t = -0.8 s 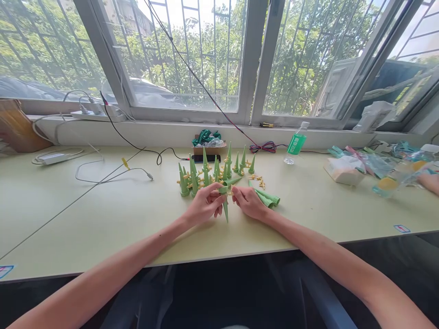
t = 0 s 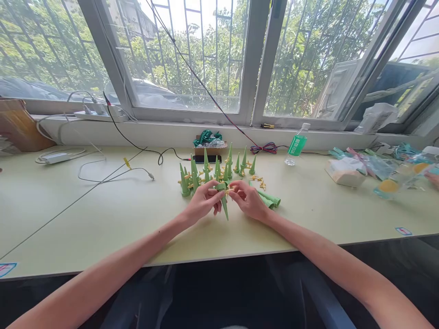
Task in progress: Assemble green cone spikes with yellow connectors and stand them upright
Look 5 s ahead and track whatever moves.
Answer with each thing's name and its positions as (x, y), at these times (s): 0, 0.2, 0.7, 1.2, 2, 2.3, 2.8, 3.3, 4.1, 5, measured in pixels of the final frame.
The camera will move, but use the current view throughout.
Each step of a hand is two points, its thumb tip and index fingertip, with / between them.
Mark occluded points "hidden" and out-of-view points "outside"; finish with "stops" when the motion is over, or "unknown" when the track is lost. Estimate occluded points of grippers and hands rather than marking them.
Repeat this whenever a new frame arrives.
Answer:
right hand: (230, 193)/(228, 188) (230, 193)/(228, 189) (231, 194)/(233, 202) (233, 191)/(238, 204) (233, 189)/(243, 205) (233, 188)/(240, 203) (231, 190)/(235, 199) (230, 193)/(229, 191) (230, 194)/(233, 203) (229, 193)/(234, 203)

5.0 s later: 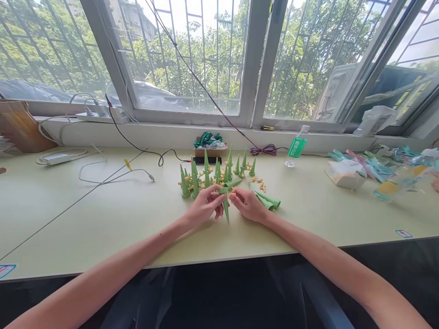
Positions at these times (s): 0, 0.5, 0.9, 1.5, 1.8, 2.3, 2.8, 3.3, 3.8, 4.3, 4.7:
right hand: (230, 195)/(234, 205) (230, 196)/(236, 211) (233, 191)/(238, 209) (232, 192)/(242, 209) (231, 191)/(234, 199) (229, 197)/(227, 195) (230, 199)/(231, 204) (231, 197)/(234, 206) (231, 194)/(233, 204) (228, 199)/(227, 194) (230, 198)/(230, 199)

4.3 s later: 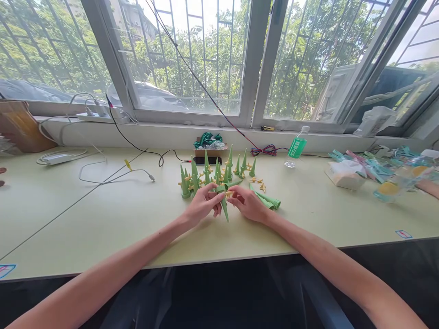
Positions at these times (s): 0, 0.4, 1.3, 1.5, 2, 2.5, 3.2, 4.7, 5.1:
right hand: (228, 199)/(227, 195) (230, 198)/(230, 199) (233, 192)/(236, 205) (233, 193)/(239, 207) (230, 196)/(229, 193) (230, 198)/(227, 197) (232, 196)/(234, 205) (231, 199)/(231, 200) (232, 198)/(238, 205)

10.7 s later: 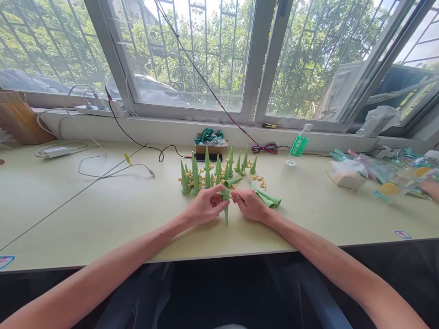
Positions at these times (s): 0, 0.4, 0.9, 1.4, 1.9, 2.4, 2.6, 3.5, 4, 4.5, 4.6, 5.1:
left hand: (231, 203)/(229, 195) (231, 203)/(229, 196) (231, 203)/(229, 196) (231, 203)/(229, 196) (231, 202)/(229, 195) (231, 202)/(229, 195) (231, 200)/(228, 193) (230, 197)/(225, 191) (230, 199)/(227, 192) (228, 193)/(225, 192) stops
right hand: (232, 193)/(237, 205) (232, 193)/(237, 205) (232, 194)/(237, 205) (232, 193)/(236, 205) (231, 190)/(237, 207) (231, 189)/(237, 206) (231, 187)/(235, 196) (233, 193)/(231, 197) (230, 191)/(236, 202) (229, 192)/(234, 202) (228, 193)/(234, 203) (227, 197)/(233, 206)

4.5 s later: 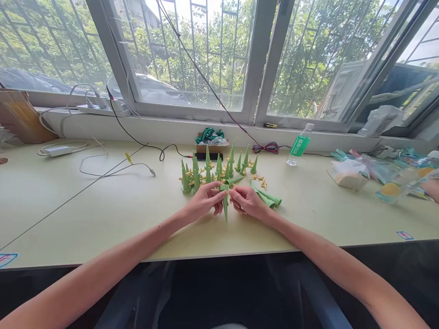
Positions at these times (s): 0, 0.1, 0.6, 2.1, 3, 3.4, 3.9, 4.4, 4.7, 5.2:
green cone spike: (225, 201) (224, 201) (224, 203) (222, 203) (223, 201) (220, 211) stops
yellow connector: (229, 194) (229, 194) (228, 195) (228, 197) (230, 198) (228, 207) stops
left hand: (229, 192)/(226, 191) (230, 193)/(225, 192) (230, 194)/(226, 194) (230, 193)/(229, 195) (232, 196)/(226, 191) (228, 201)/(225, 200) (227, 200)/(225, 199) (225, 200)/(220, 202) stops
right hand: (230, 191)/(235, 202) (229, 192)/(234, 202) (228, 196)/(234, 205) (230, 192)/(237, 205) (237, 183)/(241, 196) (231, 194)/(225, 191) (230, 196)/(221, 192) (229, 198)/(221, 187) (231, 194)/(224, 192) (231, 194)/(226, 198)

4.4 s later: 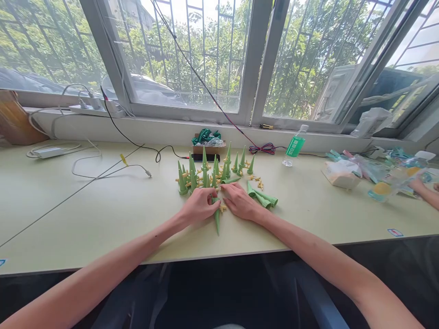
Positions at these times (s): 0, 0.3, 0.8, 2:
yellow connector: (222, 207) (223, 209) (223, 208) (224, 195)
right hand: (225, 199)/(218, 188) (227, 196)/(221, 193) (228, 195)/(222, 199) (227, 193)/(228, 198)

